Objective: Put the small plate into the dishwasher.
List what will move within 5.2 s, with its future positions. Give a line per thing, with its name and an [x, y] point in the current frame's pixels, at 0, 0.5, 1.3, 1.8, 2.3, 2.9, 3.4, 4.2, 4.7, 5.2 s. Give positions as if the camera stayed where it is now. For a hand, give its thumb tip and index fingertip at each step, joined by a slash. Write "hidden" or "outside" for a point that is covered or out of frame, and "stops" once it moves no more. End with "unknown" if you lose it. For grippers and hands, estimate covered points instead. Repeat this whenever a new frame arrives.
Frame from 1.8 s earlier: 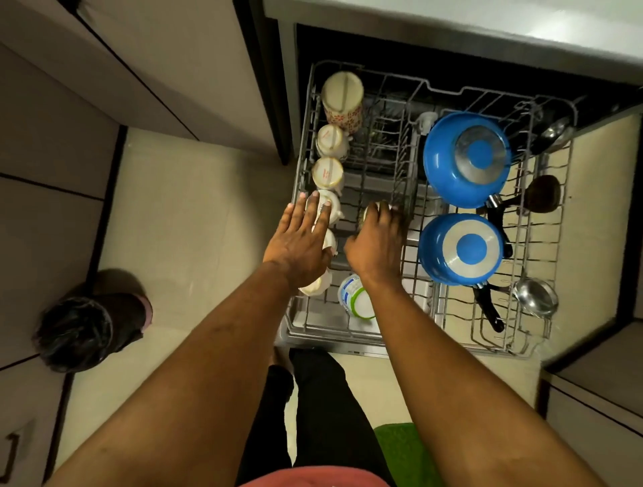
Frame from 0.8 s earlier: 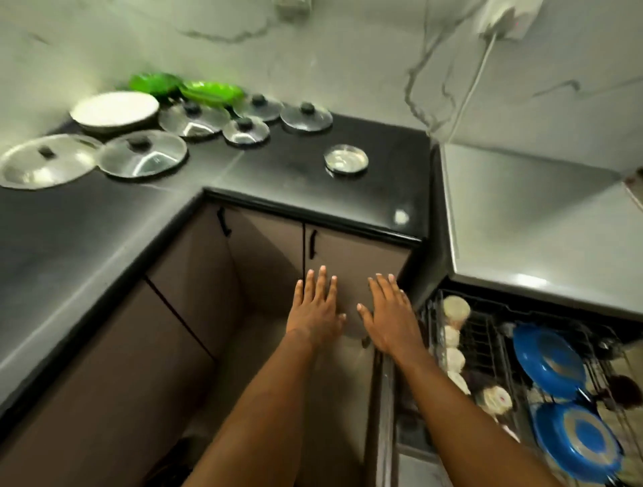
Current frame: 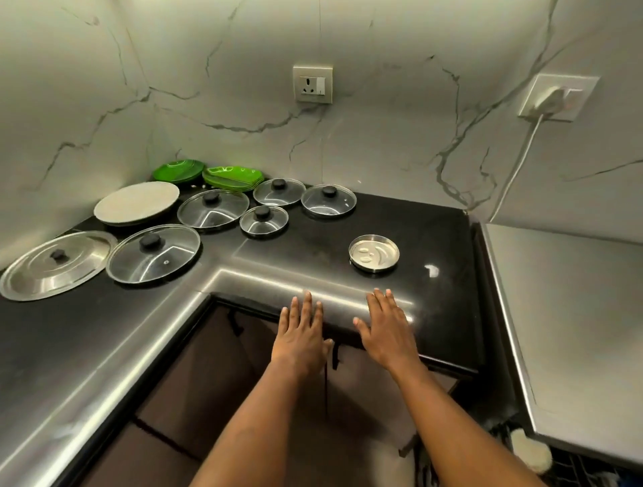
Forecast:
small steel plate with smiley face: [374, 253] [375, 248] [383, 269] [392, 336] [417, 451] outside outside outside outside outside
left hand: [332, 333]/[318, 296] [359, 303]/[342, 268] [360, 307]/[343, 269] [356, 339]/[356, 313] [371, 437]/[370, 398] outside outside outside outside outside
right hand: [357, 313]/[372, 287] [382, 260]/[394, 250] [413, 276]/[414, 277] [432, 343]/[430, 347] [469, 468]/[460, 469] outside outside outside outside outside

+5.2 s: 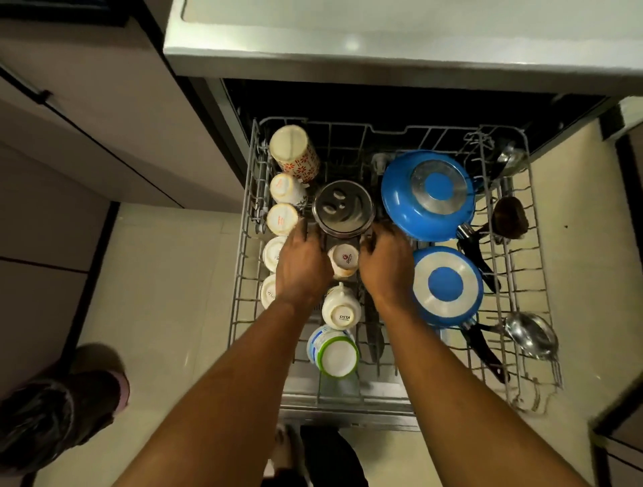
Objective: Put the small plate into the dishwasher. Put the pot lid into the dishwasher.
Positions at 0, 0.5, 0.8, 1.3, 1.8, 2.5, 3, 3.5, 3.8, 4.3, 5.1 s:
upper wire dishwasher rack: [387, 261] [387, 261] [387, 261] [387, 261] [385, 269] [383, 243] [384, 228] [390, 199] [387, 171] [385, 128] [381, 121]
left hand: [320, 255]/[314, 222] [330, 390]/[321, 345] [341, 439]/[325, 393] [347, 410]/[323, 387] [347, 362]/[323, 370] [350, 335]/[326, 311] [342, 313]/[330, 284] [345, 280]/[338, 240] [341, 250]/[335, 206] [349, 194]/[334, 149] [343, 183]/[339, 133]
right hand: [365, 242]/[369, 234] [395, 369]/[412, 340] [424, 426]/[437, 399] [416, 405]/[441, 390] [416, 357]/[445, 363] [404, 334]/[438, 322] [396, 319]/[437, 298] [395, 280]/[437, 251] [394, 252]/[429, 213] [392, 200]/[421, 154] [398, 189]/[421, 141]

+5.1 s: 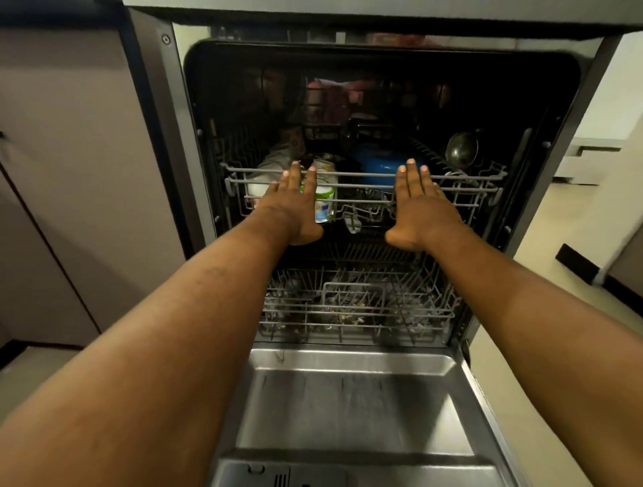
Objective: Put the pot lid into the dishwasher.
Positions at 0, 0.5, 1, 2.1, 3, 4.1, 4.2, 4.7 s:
lower wire dishwasher rack: [354, 301] [354, 301] [350, 291] [349, 298] [352, 337] [361, 453] [362, 453] [364, 411]
left hand: [319, 226]/[310, 163] [305, 305]/[307, 262] [313, 328]/[304, 287] [313, 355]/[302, 323] [307, 467]/[296, 404] outside outside outside
right hand: [390, 233]/[404, 165] [391, 298]/[401, 246] [391, 338]/[398, 298] [407, 367]/[404, 330] outside/[435, 418] outside outside outside

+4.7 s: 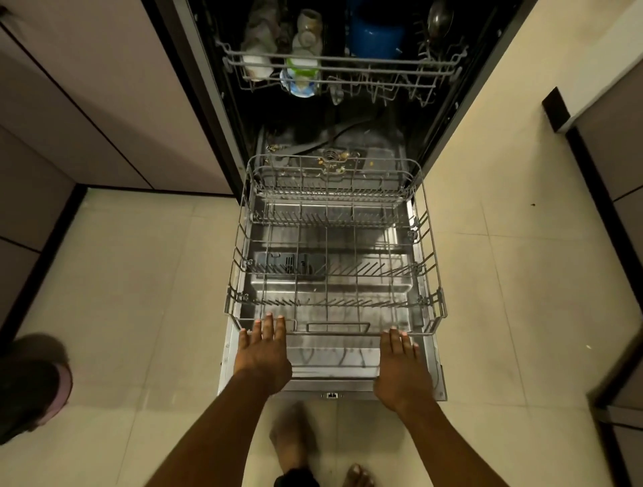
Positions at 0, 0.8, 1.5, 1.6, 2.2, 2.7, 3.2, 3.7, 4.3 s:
left hand: [283, 353]/[278, 311] [311, 473]/[247, 313] outside outside outside outside outside outside outside
right hand: [377, 368]/[388, 322] [450, 456]/[531, 307] outside/[160, 47] outside outside outside outside outside outside

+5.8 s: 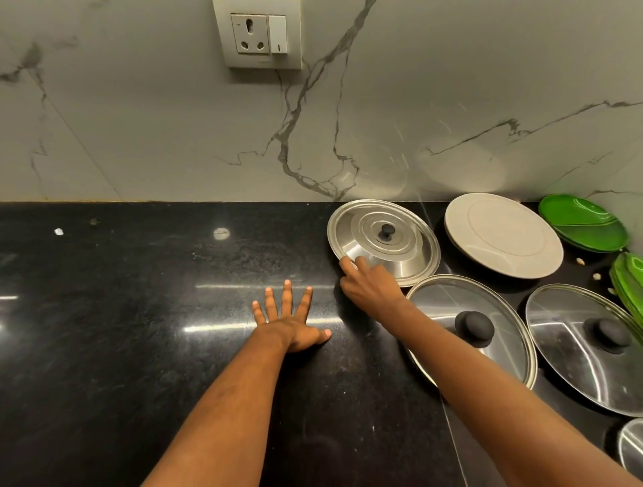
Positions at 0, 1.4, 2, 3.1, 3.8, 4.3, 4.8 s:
steel pot lid with black knob: [384, 242] [369, 299] outside hidden hidden hidden hidden
left hand: [331, 334]/[308, 289] [276, 389]/[263, 329] outside unknown
right hand: [357, 282]/[356, 279] [414, 367]/[420, 353] outside unknown

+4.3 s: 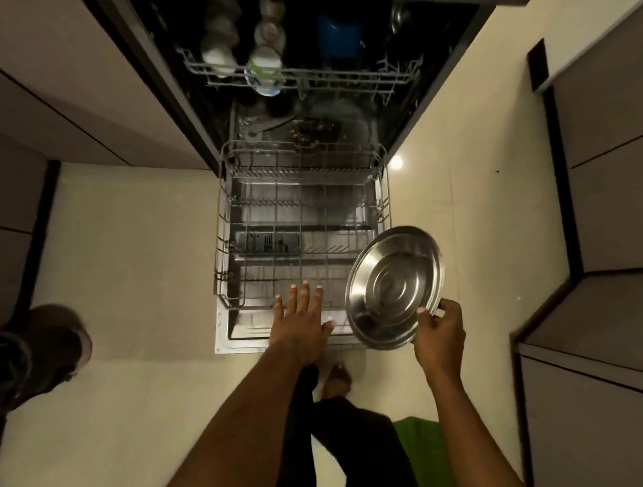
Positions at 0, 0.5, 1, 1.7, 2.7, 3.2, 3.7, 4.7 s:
steel pot lid with black knob: [394, 287] [401, 260] [409, 245] [404, 246] [389, 251] stops
left hand: [333, 314]/[318, 279] [330, 272]/[325, 245] [333, 274]/[324, 247] [337, 275]/[326, 247] [339, 275]/[328, 246] [333, 273]/[326, 247] [328, 277]/[322, 252] [298, 293]/[265, 243]
right hand: [422, 306]/[431, 300] [414, 276]/[420, 274] [421, 259]/[426, 253] [416, 258]/[419, 256] [407, 256]/[410, 255] [403, 262]/[408, 255] [359, 267]/[370, 243] [326, 284]/[336, 229]

